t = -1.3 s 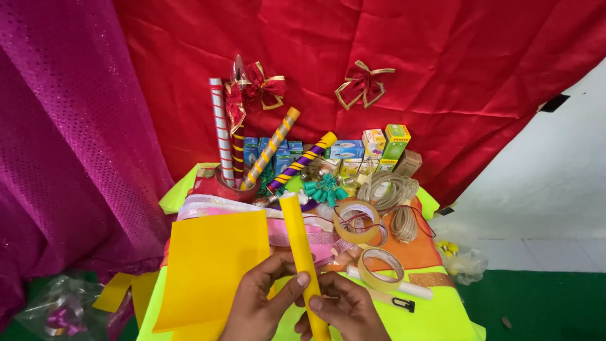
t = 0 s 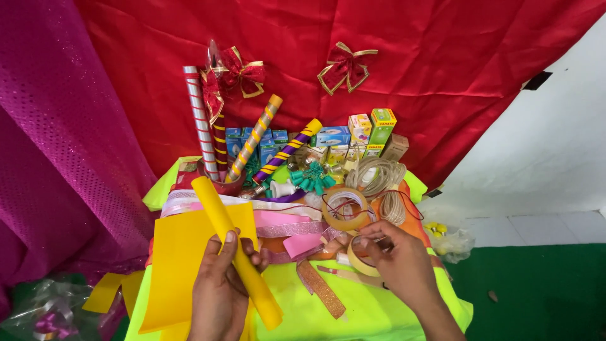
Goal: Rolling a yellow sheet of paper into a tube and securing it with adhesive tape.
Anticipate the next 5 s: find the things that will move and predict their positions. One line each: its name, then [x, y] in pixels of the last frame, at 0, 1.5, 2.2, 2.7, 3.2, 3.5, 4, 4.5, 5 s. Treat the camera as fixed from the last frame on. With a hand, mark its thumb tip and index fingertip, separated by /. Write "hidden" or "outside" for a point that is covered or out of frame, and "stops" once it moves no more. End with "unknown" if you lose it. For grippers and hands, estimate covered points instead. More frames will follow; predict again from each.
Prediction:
rolled yellow paper tube: [238, 252] [274, 259] [295, 262] [290, 266] [293, 263] [284, 275] [280, 262] stops
pale yellowish adhesive tape roll: [371, 255] [320, 255] [315, 273] [282, 314] [288, 300] [278, 317] [298, 273] [301, 275] [307, 247]
left hand: [231, 234]/[236, 236] [285, 258]/[284, 250] [299, 273]/[302, 245] [297, 291]/[307, 255] [301, 275]/[295, 274] [295, 303]/[308, 288] [298, 269]/[295, 255] [282, 269]/[289, 255] [270, 246]/[287, 242]
right hand: [362, 242]/[363, 237] [280, 295]/[300, 284] [307, 298]/[314, 284] [319, 311]/[295, 297] [300, 301]/[296, 288] [308, 320]/[279, 298] [294, 301]/[296, 279] [293, 302]/[289, 283] [305, 273]/[315, 269]

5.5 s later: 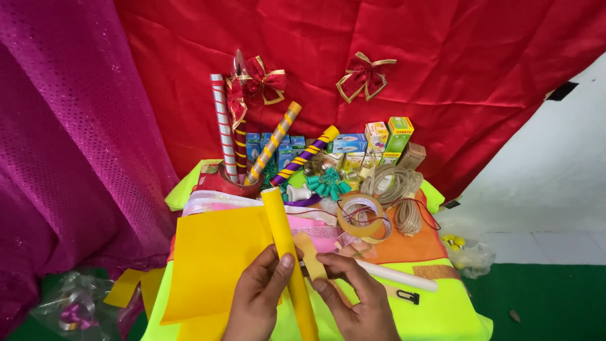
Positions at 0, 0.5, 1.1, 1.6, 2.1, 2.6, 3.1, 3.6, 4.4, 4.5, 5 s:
rolled yellow paper tube: [291, 265] [298, 266] [313, 280] [309, 282] [310, 284] [308, 287] [308, 287] [308, 288] [316, 284] [316, 283] [314, 279]
pale yellowish adhesive tape roll: [311, 260] [313, 257] [326, 250] [325, 254] [315, 255] [311, 256] [309, 259] [308, 259] [311, 258] [311, 259] [307, 255]
left hand: [291, 259]/[303, 256] [300, 264]/[310, 254] [319, 284]/[324, 257] [314, 285]/[319, 271] [320, 290]/[319, 265] [318, 293]/[316, 270] [318, 294]/[316, 267] [319, 297]/[315, 277] [325, 294]/[322, 265] [325, 293]/[322, 263] [322, 287]/[318, 260]
right hand: [317, 283]/[319, 259] [320, 280]/[323, 267] [331, 268]/[344, 256] [331, 270]/[339, 247] [330, 274]/[336, 249] [336, 272]/[336, 256] [332, 275]/[334, 256] [333, 275]/[334, 253] [336, 274]/[341, 256] [337, 269]/[344, 257] [337, 264]/[344, 256]

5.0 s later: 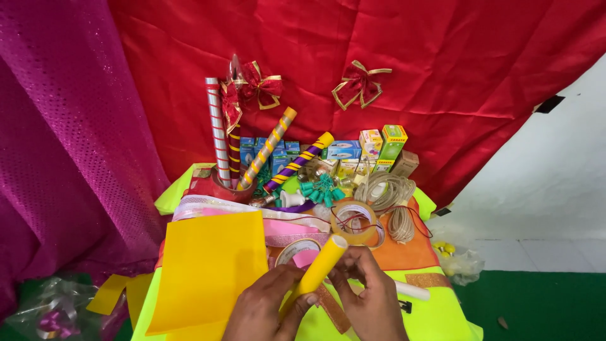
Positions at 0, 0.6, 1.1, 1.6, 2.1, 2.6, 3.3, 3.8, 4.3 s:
rolled yellow paper tube: [307, 286] [308, 292] [313, 301] [305, 289] [315, 302] [320, 303] [304, 292] stops
pale yellowish adhesive tape roll: [300, 261] [300, 265] [306, 269] [301, 265] [310, 263] [310, 267] [303, 258] [306, 264] [310, 269]
left hand: [315, 295]/[311, 267] [316, 302]/[311, 275] [325, 312]/[320, 281] [317, 296]/[308, 276] [324, 312]/[321, 286] [327, 313]/[322, 287] [318, 299]/[311, 273] [315, 298]/[313, 278] [317, 300]/[316, 288]
right hand: [330, 270]/[338, 262] [330, 282]/[340, 258] [328, 292]/[341, 266] [331, 279]/[347, 264] [340, 286]/[354, 266] [336, 291]/[346, 270] [336, 274]/[334, 268] [335, 275]/[331, 261] [334, 277]/[332, 268]

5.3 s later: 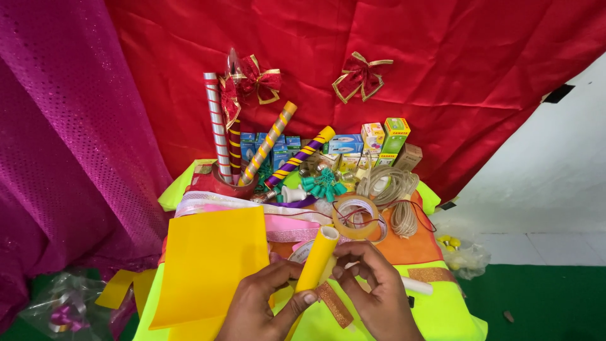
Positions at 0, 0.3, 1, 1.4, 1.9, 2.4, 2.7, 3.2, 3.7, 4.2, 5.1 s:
rolled yellow paper tube: [305, 286] [308, 293] [318, 314] [322, 322] [324, 316] [308, 305] [302, 298] [314, 288] [311, 280] stops
left hand: [316, 292]/[315, 278] [320, 304]/[313, 276] [324, 322]/[314, 297] [331, 329]/[313, 306] [330, 325]/[323, 295] [319, 321]/[311, 291] [317, 308]/[311, 290] [326, 297]/[319, 274] [319, 286]/[315, 270] [316, 280]/[315, 280] [314, 282]/[313, 273]
right hand: [338, 268]/[335, 254] [338, 271]/[334, 255] [332, 285]/[334, 278] [346, 285]/[341, 281] [345, 286]/[345, 284] [343, 292]/[345, 275] [336, 276]/[339, 259] [339, 268]/[338, 249] [326, 273]/[327, 263] [323, 273]/[323, 263] [320, 275]/[320, 266]

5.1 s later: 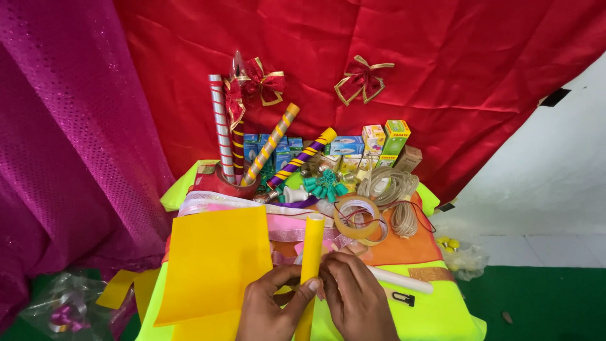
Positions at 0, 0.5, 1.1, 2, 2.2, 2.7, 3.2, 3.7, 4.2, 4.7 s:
rolled yellow paper tube: [310, 279] [301, 273] [293, 267] [284, 264] [283, 263] [282, 261] [291, 264] [301, 271] stops
pale yellowish adhesive tape roll: [311, 271] [307, 261] [304, 256] [295, 249] [294, 249] [290, 248] [298, 252] [307, 258] stops
cream utility knife with black end: [393, 296] [393, 296] [393, 296] [354, 283] [355, 288] [353, 268] [341, 267] stops
left hand: [317, 282]/[316, 274] [309, 273]/[310, 261] [299, 265]/[303, 253] [287, 258]/[292, 250] [285, 257]/[291, 250] [283, 251]/[290, 244] [298, 263]/[300, 251] [310, 271]/[312, 261] stops
right hand: [323, 275]/[323, 266] [315, 281]/[313, 256] [313, 280]/[308, 256] [359, 298]/[354, 283] [363, 293]/[358, 284] [343, 272]/[339, 258] [337, 274]/[328, 257] [336, 270]/[329, 256] [332, 270]/[327, 260] [331, 269]/[327, 260]

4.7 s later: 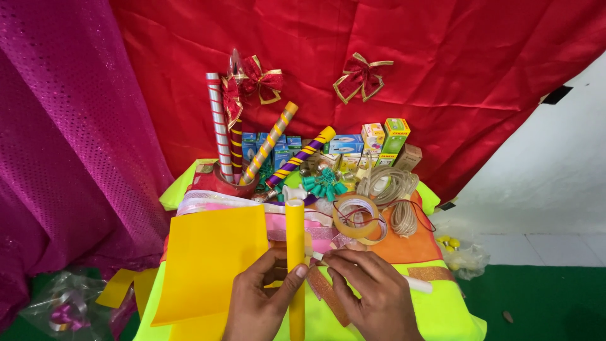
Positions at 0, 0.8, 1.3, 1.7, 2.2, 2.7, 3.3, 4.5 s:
rolled yellow paper tube: [296, 270] [296, 271] [294, 270] [298, 271] [286, 266] [282, 264] [304, 276] [299, 274]
pale yellowish adhesive tape roll: [303, 256] [304, 256] [302, 255] [305, 256] [293, 250] [290, 251] [313, 271] [333, 285]
cream utility knife with black end: [338, 265] [337, 266] [337, 266] [338, 267] [359, 261] [356, 285] hidden hidden
left hand: [307, 268]/[307, 260] [308, 269]/[306, 262] [303, 266]/[301, 261] [308, 268]/[305, 265] [294, 260]/[292, 258] [289, 257]/[288, 257] [315, 276]/[316, 272] [301, 273]/[308, 272]
right hand: [329, 268]/[325, 258] [329, 268]/[325, 260] [328, 268]/[324, 257] [329, 268]/[325, 258] [350, 256]/[346, 242] [363, 292]/[356, 284] [327, 275]/[323, 265] [342, 279]/[340, 246]

